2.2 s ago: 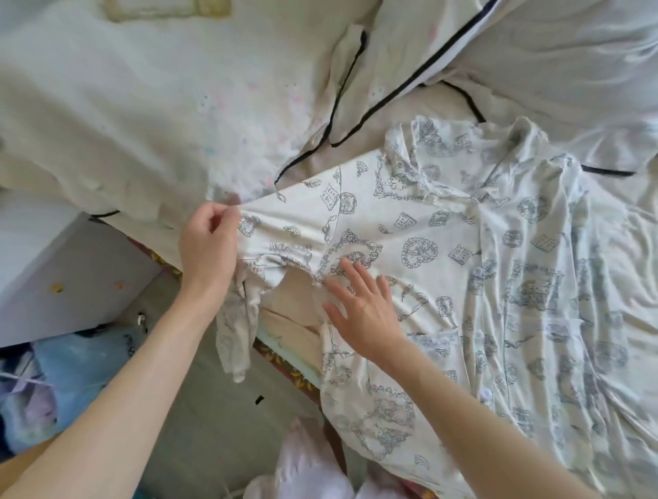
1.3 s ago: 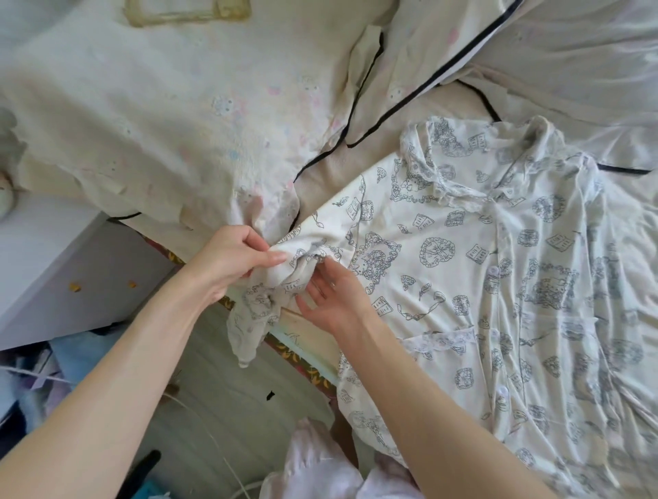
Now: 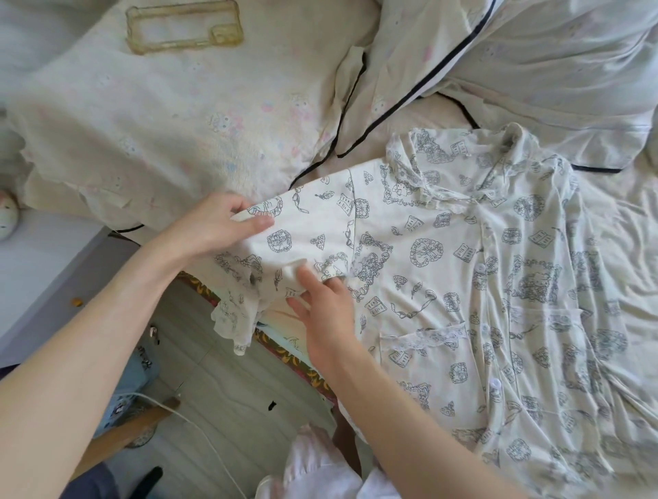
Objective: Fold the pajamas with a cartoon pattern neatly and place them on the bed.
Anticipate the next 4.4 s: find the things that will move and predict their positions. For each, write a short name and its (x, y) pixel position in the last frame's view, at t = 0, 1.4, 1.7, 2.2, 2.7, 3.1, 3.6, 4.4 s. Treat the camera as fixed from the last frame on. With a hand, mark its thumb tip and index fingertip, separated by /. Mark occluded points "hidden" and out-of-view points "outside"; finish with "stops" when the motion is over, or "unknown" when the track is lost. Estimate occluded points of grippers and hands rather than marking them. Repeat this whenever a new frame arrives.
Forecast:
left hand: (274, 218)/(266, 222) (223, 211)/(219, 214) (240, 188)/(240, 186) (422, 246)/(422, 216) (457, 262)/(447, 257) (474, 301)/(480, 273) (449, 306)/(460, 294) (360, 280)/(351, 268)
right hand: (297, 268)/(302, 283) (292, 266)/(288, 274) (298, 271)/(308, 270) (496, 263)/(493, 249) (514, 272)/(493, 274) (555, 302)/(556, 296) (619, 304)/(604, 306) (384, 196)/(387, 185)

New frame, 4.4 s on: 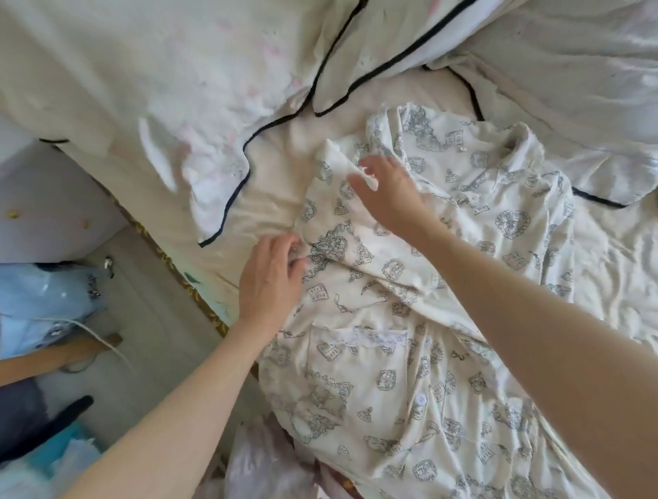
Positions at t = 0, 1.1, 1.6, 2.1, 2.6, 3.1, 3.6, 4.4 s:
white cartoon-pattern pajama top: (422, 309) (413, 298) (415, 304) (431, 315) (430, 316) (433, 319) (436, 327) (434, 331)
left hand: (303, 258)/(297, 243) (311, 279)/(315, 277) (414, 298)/(418, 307) (445, 330)/(446, 329) (457, 354)/(459, 355) (467, 381)/(459, 374) (503, 391)/(499, 372) (459, 323)/(468, 344)
right hand: (349, 171)/(360, 160) (459, 289)/(465, 276) (546, 338)/(552, 343) (559, 339)/(554, 348) (539, 348)/(524, 351) (578, 381)/(577, 376) outside (528, 356)/(508, 337)

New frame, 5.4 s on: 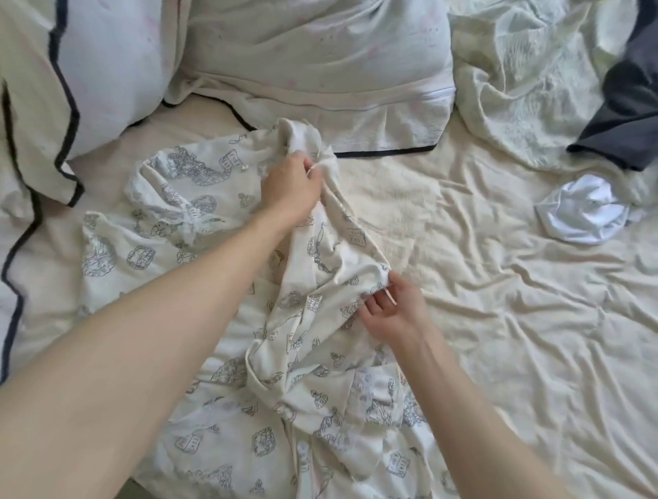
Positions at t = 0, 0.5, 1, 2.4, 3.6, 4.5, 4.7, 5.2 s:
white cartoon-pattern pajama top: (272, 329) (270, 323) (259, 328) (246, 355) (236, 389) (259, 373) (261, 366) (264, 393)
left hand: (315, 162)/(310, 165) (340, 178)/(332, 156) (325, 378)/(303, 366) (191, 405)/(204, 393) outside/(131, 470) (149, 489)/(155, 470) outside/(165, 487) outside
right hand: (378, 272)/(377, 275) (386, 274)/(371, 276) (365, 393)/(368, 367) (304, 355)/(293, 370) outside/(225, 492) (419, 417)/(422, 436) (431, 424)/(434, 427) (454, 484)/(449, 488)

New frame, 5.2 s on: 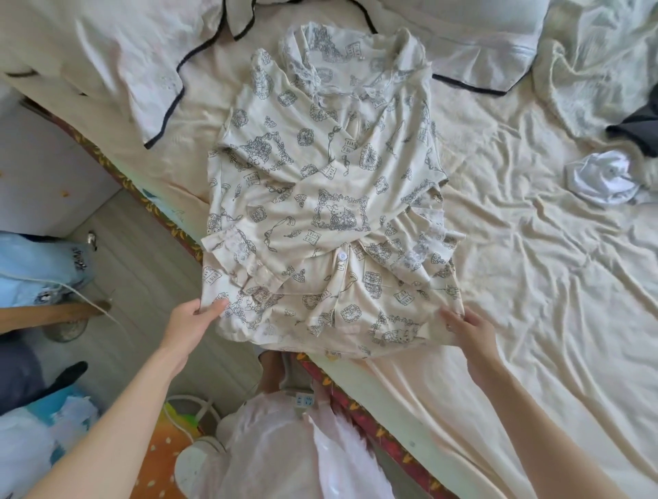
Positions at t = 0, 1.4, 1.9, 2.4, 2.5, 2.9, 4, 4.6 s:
white cartoon-pattern pajama top: (334, 201) (333, 126) (334, 137) (336, 133) (337, 131) (337, 127) (327, 94) (334, 98)
left hand: (227, 297)/(222, 307) (202, 86)/(199, 84) (268, 136)/(273, 103) (278, 127)/(274, 101) (277, 148)/(271, 118) (285, 147)/(281, 114) (251, 9)/(271, 5) (247, 130)/(235, 114)
right hand: (443, 311)/(439, 312) (463, 110)/(468, 106) (411, 149)/(416, 106) (403, 114)/(416, 134) (406, 115)/(418, 133) (413, 109)/(405, 109) (427, 17)/(417, 21) (435, 145)/(447, 144)

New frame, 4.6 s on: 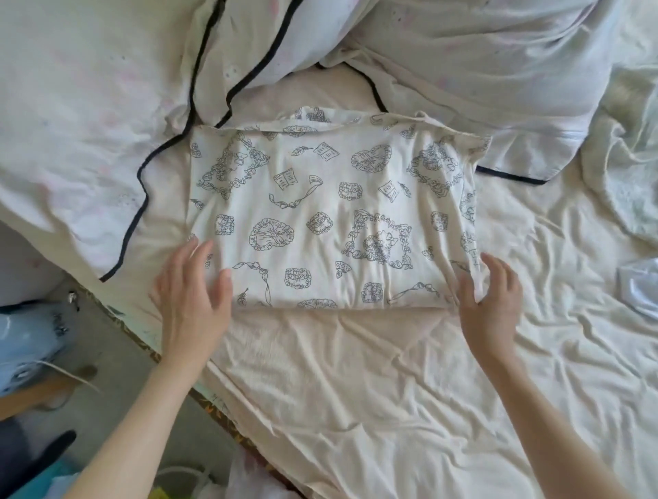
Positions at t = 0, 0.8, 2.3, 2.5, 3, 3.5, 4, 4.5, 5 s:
white cartoon-pattern pajama top: (334, 216) (331, 239) (418, 240) (416, 239) (398, 324) (397, 387) (389, 323) (404, 361) outside
left hand: (225, 269)/(210, 244) (180, 304)/(172, 320) (374, 303)/(346, 296) (381, 298)/(364, 300) (339, 391)/(330, 383) (322, 400)/(308, 390) (342, 297)/(320, 294) (364, 343)/(346, 325) outside
right hand: (463, 274)/(476, 260) (512, 313)/(514, 319) (484, 305)/(483, 313) (466, 305)/(476, 301) (458, 417)/(459, 427) (490, 452)/(478, 428) (458, 340)/(452, 331) (465, 389)/(463, 371) outside

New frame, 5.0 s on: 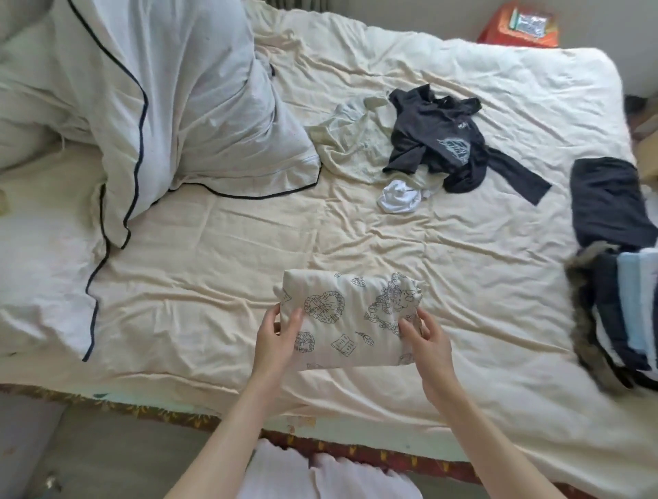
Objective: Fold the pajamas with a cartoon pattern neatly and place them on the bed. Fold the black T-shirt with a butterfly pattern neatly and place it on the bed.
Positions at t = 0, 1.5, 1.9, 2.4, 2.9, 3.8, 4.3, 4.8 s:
white cartoon-pattern pajama top: (350, 319) outside outside stops
black butterfly-print T-shirt: (432, 134) (432, 134) (432, 134) (432, 134) (432, 134) (431, 134) (438, 160) (447, 217)
left hand: (300, 304)/(290, 299) outside outside outside (519, 302)/(516, 278) (396, 268)/(379, 229) (394, 260)/(379, 231) (456, 246)/(438, 244)
right hand: (399, 321)/(403, 304) outside outside outside (588, 312)/(593, 290) (438, 156)/(445, 148) (453, 221)/(449, 221) (477, 274)/(478, 282)

